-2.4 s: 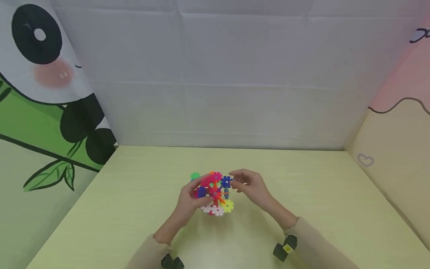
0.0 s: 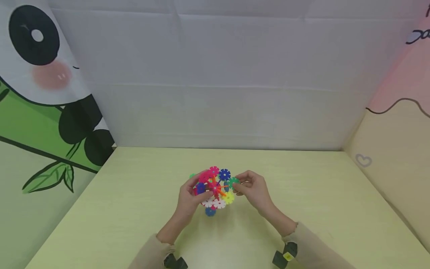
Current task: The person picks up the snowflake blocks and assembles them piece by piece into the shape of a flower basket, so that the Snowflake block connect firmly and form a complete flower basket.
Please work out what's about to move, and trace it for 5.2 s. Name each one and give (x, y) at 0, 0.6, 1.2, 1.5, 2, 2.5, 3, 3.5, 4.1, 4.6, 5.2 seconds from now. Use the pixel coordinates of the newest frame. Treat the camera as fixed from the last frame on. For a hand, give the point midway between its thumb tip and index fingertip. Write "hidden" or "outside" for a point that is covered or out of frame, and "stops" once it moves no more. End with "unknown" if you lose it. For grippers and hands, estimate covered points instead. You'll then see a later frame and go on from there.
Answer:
multicolored snowflake block basket: (214, 188) (214, 189) (213, 188) (214, 189) (223, 189) (230, 190) (234, 187) (240, 180) (260, 178) (275, 183) (277, 183)
dark green snowflake block: (233, 183) (230, 183) (229, 182) (229, 183) (238, 186) (246, 186) (249, 184) (253, 175) (273, 175) (286, 178) (288, 177)
left hand: (205, 181) (206, 181) (204, 180) (205, 181) (210, 179) (216, 185) (219, 183) (225, 176) (245, 173) (261, 178) (263, 177)
right hand: (228, 182) (225, 182) (223, 181) (223, 181) (224, 185) (230, 186) (234, 183) (244, 176) (265, 176) (278, 180) (280, 178)

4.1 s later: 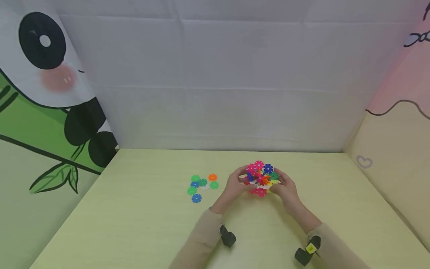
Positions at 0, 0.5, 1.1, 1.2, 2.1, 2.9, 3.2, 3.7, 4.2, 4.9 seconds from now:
multicolored snowflake block basket: (261, 179) (276, 184) stops
dark green snowflake block: (274, 176) (287, 179) stops
blue snowflake block: (212, 212) (212, 212) (212, 212) (212, 212) (212, 212) (212, 212) (213, 212) (209, 210) (201, 206) (210, 196)
left hand: (247, 174) (262, 179) (264, 178) (263, 179) (224, 178) (202, 202) (208, 211) (203, 211) (194, 207) (205, 198)
right hand: (266, 177) (279, 181) (281, 179) (282, 179) (278, 173) (246, 189) (238, 194) (220, 184) (209, 186) (213, 191)

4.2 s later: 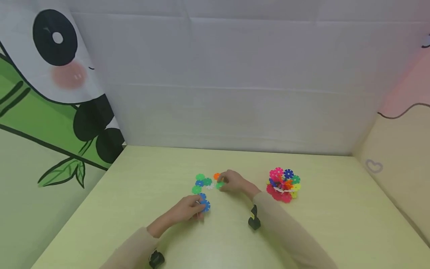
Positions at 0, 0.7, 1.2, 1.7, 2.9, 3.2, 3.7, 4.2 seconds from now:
blue snowflake block: (205, 205) (215, 195) (218, 198) (209, 205) (210, 205) (213, 209) (216, 214) (217, 212)
light green snowflake block: (220, 185) (225, 191) (223, 194) (213, 197) (213, 196) (219, 201) (221, 206) (222, 205)
orange snowflake block: (217, 176) (217, 176) (217, 176) (217, 177) (222, 185) (226, 193) (227, 199) (227, 198)
left hand: (198, 206) (209, 197) (213, 198) (203, 209) (203, 207) (208, 211) (210, 215) (212, 214)
right hand: (213, 186) (218, 191) (218, 193) (216, 180) (215, 182) (218, 190) (220, 197) (219, 195)

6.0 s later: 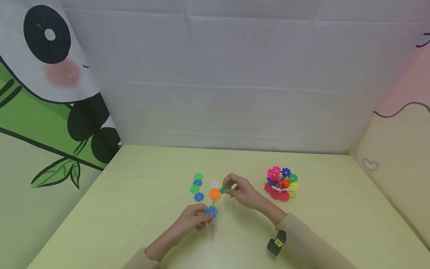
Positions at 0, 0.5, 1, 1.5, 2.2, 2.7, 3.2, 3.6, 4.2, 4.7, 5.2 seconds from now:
blue snowflake block: (212, 213) (210, 214) (206, 208) (201, 208) (203, 212) (204, 216) (205, 218) (195, 224) (190, 228) (199, 223) (205, 223)
light green snowflake block: (213, 203) (213, 206) (210, 201) (208, 202) (206, 203) (208, 206) (208, 208) (196, 215) (192, 218) (200, 213) (206, 213)
orange snowflake block: (215, 194) (216, 197) (215, 193) (209, 191) (211, 195) (212, 198) (212, 200) (198, 206) (193, 208) (202, 202) (208, 204)
dark green snowflake block: (224, 188) (225, 192) (224, 189) (219, 188) (219, 192) (219, 194) (219, 196) (205, 199) (207, 197) (209, 195) (215, 197)
left hand: (206, 216) (205, 217) (206, 202) (203, 190) (206, 192) (206, 195) (206, 197) (192, 203) (185, 205) (195, 200) (201, 201)
right hand: (218, 190) (218, 193) (217, 190) (212, 189) (213, 192) (213, 195) (212, 197) (208, 183) (210, 185) (215, 188) (217, 191)

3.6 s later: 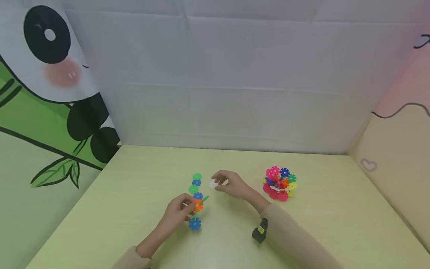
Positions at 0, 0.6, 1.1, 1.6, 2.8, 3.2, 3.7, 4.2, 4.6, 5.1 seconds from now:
blue snowflake block: (195, 223) (190, 228) (199, 222) (205, 223) (205, 222) (206, 231) (190, 234) (177, 235) (181, 235) (189, 232)
light green snowflake block: (196, 214) (192, 218) (200, 213) (206, 213) (206, 213) (206, 221) (189, 223) (176, 224) (180, 224) (188, 222)
orange snowflake block: (198, 205) (193, 208) (202, 202) (208, 204) (209, 203) (206, 211) (190, 214) (177, 217) (181, 216) (188, 215)
dark green snowflake block: (205, 199) (207, 197) (209, 195) (216, 198) (217, 197) (213, 202) (195, 204) (183, 205) (187, 204) (195, 203)
white snowflake block: (213, 185) (216, 184) (221, 189) (224, 192) (222, 192) (216, 196) (199, 198) (188, 200) (191, 199) (198, 197)
blue snowflake block: (198, 196) (198, 196) (198, 196) hidden hidden hidden hidden (197, 196) (201, 197) (213, 195)
left hand: (192, 203) (186, 205) (195, 200) (201, 201) (204, 200) (208, 197) (192, 201) (179, 203) (183, 202) (189, 200)
right hand: (208, 183) (210, 185) (214, 188) (216, 191) (214, 192) (210, 195) (204, 185) (189, 197) (194, 199) (206, 195)

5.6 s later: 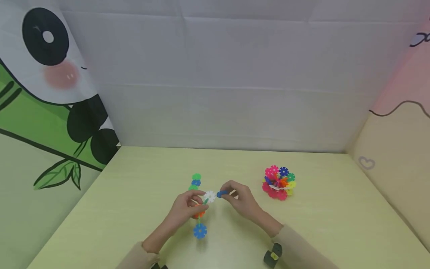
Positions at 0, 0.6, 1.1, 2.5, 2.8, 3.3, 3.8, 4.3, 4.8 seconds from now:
blue snowflake block: (200, 231) (201, 232) (205, 231) (168, 236) (169, 236) (174, 235) (178, 234) (191, 233) (195, 234)
light green snowflake block: (200, 221) (200, 222) (204, 221) (165, 226) (166, 226) (172, 225) (176, 225) (189, 223) (193, 224)
orange snowflake block: (199, 213) (200, 214) (204, 213) (163, 219) (164, 218) (170, 217) (174, 217) (187, 216) (192, 216)
dark green snowflake block: (206, 202) (207, 201) (210, 201) (169, 206) (169, 206) (175, 205) (179, 205) (193, 202) (198, 203)
white snowflake block: (210, 197) (211, 198) (214, 197) (172, 201) (173, 200) (179, 200) (182, 199) (195, 198) (201, 198)
blue snowflake block: (221, 194) (221, 196) (223, 196) (181, 197) (182, 197) (188, 197) (191, 197) (204, 195) (209, 197)
light green snowflake block: (193, 188) (193, 188) (193, 188) (192, 189) (195, 191) (204, 195) (210, 193) (215, 193) (217, 194)
left hand: (201, 199) (202, 200) (206, 200) (167, 202) (168, 203) (174, 202) (177, 202) (190, 199) (196, 200)
right hand: (215, 194) (212, 197) (215, 196) (190, 196) (194, 198) (197, 195) (203, 194) (206, 190) (209, 192)

